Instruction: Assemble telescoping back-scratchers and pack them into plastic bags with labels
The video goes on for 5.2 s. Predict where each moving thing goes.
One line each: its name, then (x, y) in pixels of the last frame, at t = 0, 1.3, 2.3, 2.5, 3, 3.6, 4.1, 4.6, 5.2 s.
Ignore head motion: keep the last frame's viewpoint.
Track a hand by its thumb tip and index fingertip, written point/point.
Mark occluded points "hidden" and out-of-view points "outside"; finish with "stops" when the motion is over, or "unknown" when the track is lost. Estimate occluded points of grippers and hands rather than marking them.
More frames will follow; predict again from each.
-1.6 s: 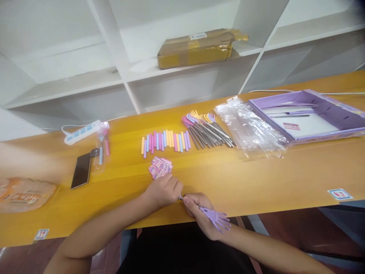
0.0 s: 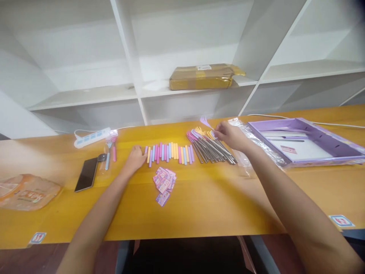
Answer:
pink back-scratcher with metal shaft: (113, 142) (122, 147) (181, 185) (181, 186) (183, 188) (181, 188) (185, 190) (191, 209) (197, 191)
pink handle grip: (114, 154) (122, 168) (164, 214) (163, 213) (160, 214) (159, 213) (160, 215) (157, 221) (183, 219)
clear plastic bag: (114, 148) (123, 157) (174, 197) (173, 197) (174, 198) (173, 197) (175, 199) (184, 210) (201, 171)
pink paper label: hidden (123, 137) (192, 164) (190, 167) (193, 169) (192, 170) (197, 172) (171, 179) hidden
left hand: (144, 153)/(142, 150) (126, 155)/(123, 152) (186, 184)/(187, 172) (186, 186)/(187, 171) (187, 191)/(189, 173) (186, 190)/(188, 173) (188, 195)/(193, 177) (197, 215)/(198, 221) (194, 209)/(200, 214)
right hand: (215, 131)/(217, 133) (206, 151)/(204, 150) (191, 166)/(195, 154) (191, 168)/(190, 162) (194, 165)/(192, 161) (200, 161)/(198, 163) (199, 165)/(198, 172) (185, 175)/(183, 177) (210, 147)/(214, 161)

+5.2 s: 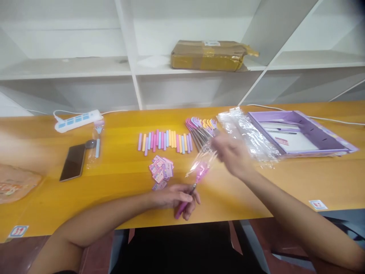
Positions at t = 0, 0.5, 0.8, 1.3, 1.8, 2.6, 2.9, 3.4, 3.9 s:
pink back-scratcher with metal shaft: (197, 180) (204, 176) (209, 175) (206, 185) (201, 195) (205, 204) (205, 203) (207, 206) (204, 227)
pink handle grip: (181, 208) (188, 193) (186, 197) (184, 183) (184, 186) (184, 190) (183, 188) (181, 191) (179, 193)
clear plastic bag: (204, 160) (252, 127) (253, 133) hidden hidden hidden hidden hidden hidden
left hand: (193, 198)/(197, 201) (197, 206)/(197, 203) (197, 196)/(197, 201) (186, 185)/(180, 186) (180, 177)/(179, 180) (177, 174)/(175, 182) (175, 172)/(174, 179) (178, 178)/(178, 181) (186, 180)/(175, 182)
right hand: (218, 134)/(218, 150) (251, 122)/(252, 129) (262, 117)/(263, 115) (192, 185)/(204, 195) (183, 182)/(192, 197) (187, 188)/(195, 206) (187, 186)/(195, 204) (183, 208)/(197, 209) (172, 215)/(198, 220)

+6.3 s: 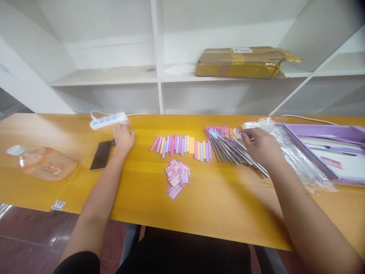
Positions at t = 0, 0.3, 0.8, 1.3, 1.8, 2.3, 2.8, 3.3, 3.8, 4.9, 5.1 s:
blue back-scratcher with metal shaft: (124, 129) (123, 129) (181, 166) (186, 182) (187, 185) (187, 185) (187, 183) (188, 184) (189, 185) (218, 171) (236, 171)
blue handle grip: (126, 150) (135, 160) (154, 185) (159, 199) (157, 200) (157, 201) (157, 200) (158, 199) (157, 199) (193, 187) (204, 189)
clear plastic bag: (123, 135) (124, 128) (174, 169) (179, 186) (178, 188) (179, 189) (179, 187) (180, 187) (181, 188) (209, 175) (226, 174)
pink paper label: (124, 123) (124, 122) (198, 149) (200, 165) (201, 170) (201, 171) (201, 169) (202, 170) (207, 171) (183, 169) hidden
left hand: (132, 132)/(130, 128) (126, 136)/(121, 131) (177, 174)/(185, 154) (178, 196)/(194, 177) (178, 197)/(190, 173) (178, 198)/(189, 174) (178, 196)/(189, 173) (179, 197)/(191, 175) (178, 199)/(194, 179) (193, 197)/(199, 195) (195, 206)/(202, 203)
right hand: (243, 135)/(239, 135) (235, 147)/(231, 150) (211, 163)/(211, 148) (199, 172)/(199, 160) (198, 174)/(199, 165) (204, 166)/(202, 156) (200, 176)/(203, 164) (210, 167)/(206, 167) (209, 165)/(207, 169) (235, 151)/(227, 164) (260, 144)/(247, 154)

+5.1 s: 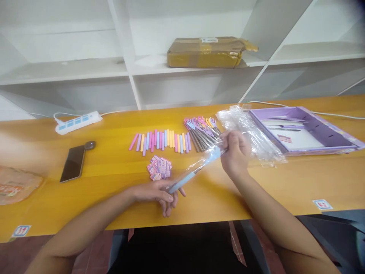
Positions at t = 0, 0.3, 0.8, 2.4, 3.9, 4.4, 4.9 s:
blue back-scratcher with metal shaft: (206, 161) (195, 155) (189, 168) (189, 171) (185, 188) (193, 187) (223, 128)
blue handle grip: (181, 183) (179, 184) (175, 190) (168, 180) (161, 176) (122, 143) (122, 136)
clear plastic bag: (200, 165) (191, 157) (197, 150) (248, 135) hidden hidden hidden
left hand: (175, 201)/(183, 195) (176, 205)/(182, 201) (178, 204)/(181, 204) (173, 182)/(174, 186) (161, 162)/(155, 172) (123, 141)/(122, 148) (125, 143)/(122, 135)
right hand: (226, 132)/(218, 143) (208, 144)/(207, 145) (206, 142)/(200, 147) (207, 144)/(212, 142) (172, 181)/(182, 191) (187, 183)/(196, 191) (219, 127)/(218, 136)

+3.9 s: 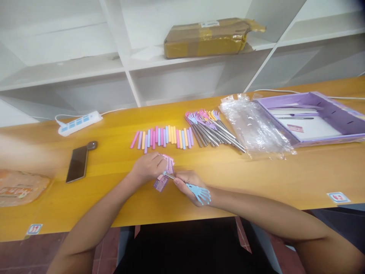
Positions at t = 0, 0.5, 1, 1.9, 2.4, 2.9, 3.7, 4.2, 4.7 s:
blue back-scratcher with metal shaft: (188, 186) (196, 184) (226, 121) (224, 131) hidden hidden hidden hidden hidden
blue handle grip: (164, 174) (123, 142) (122, 135) (134, 140) stops
left hand: (162, 159)/(157, 171) (123, 140)/(123, 148) (126, 142)/(122, 134) (133, 137)/(127, 146) (131, 139)/(125, 147) (124, 139)/(126, 145) (129, 140)/(131, 140) (133, 141)/(133, 138) (137, 140)/(135, 137)
right hand: (174, 179)/(185, 189) (190, 181)/(199, 188) (221, 121)/(221, 130) (218, 124)/(212, 122) (208, 136)/(202, 136) (203, 140)/(198, 141) (199, 140)/(193, 142) (198, 142)/(192, 145) (194, 147)/(189, 150)

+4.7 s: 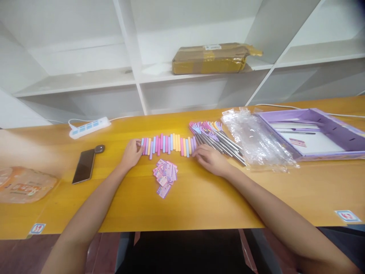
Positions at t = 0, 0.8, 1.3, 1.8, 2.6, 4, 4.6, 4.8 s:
left hand: (143, 146)/(141, 142) (155, 155)/(148, 139) (156, 153)/(148, 138) (156, 153)/(146, 136) (158, 153)/(153, 133) (166, 148)/(156, 129) (148, 137)/(146, 131) (151, 141)/(149, 133)
right hand: (198, 155)/(193, 158) (194, 154)/(198, 152) (184, 156)/(194, 145) (178, 150)/(187, 138) (170, 149)/(176, 133) (168, 147)/(177, 132) (174, 141)/(178, 131) (174, 142)/(177, 134)

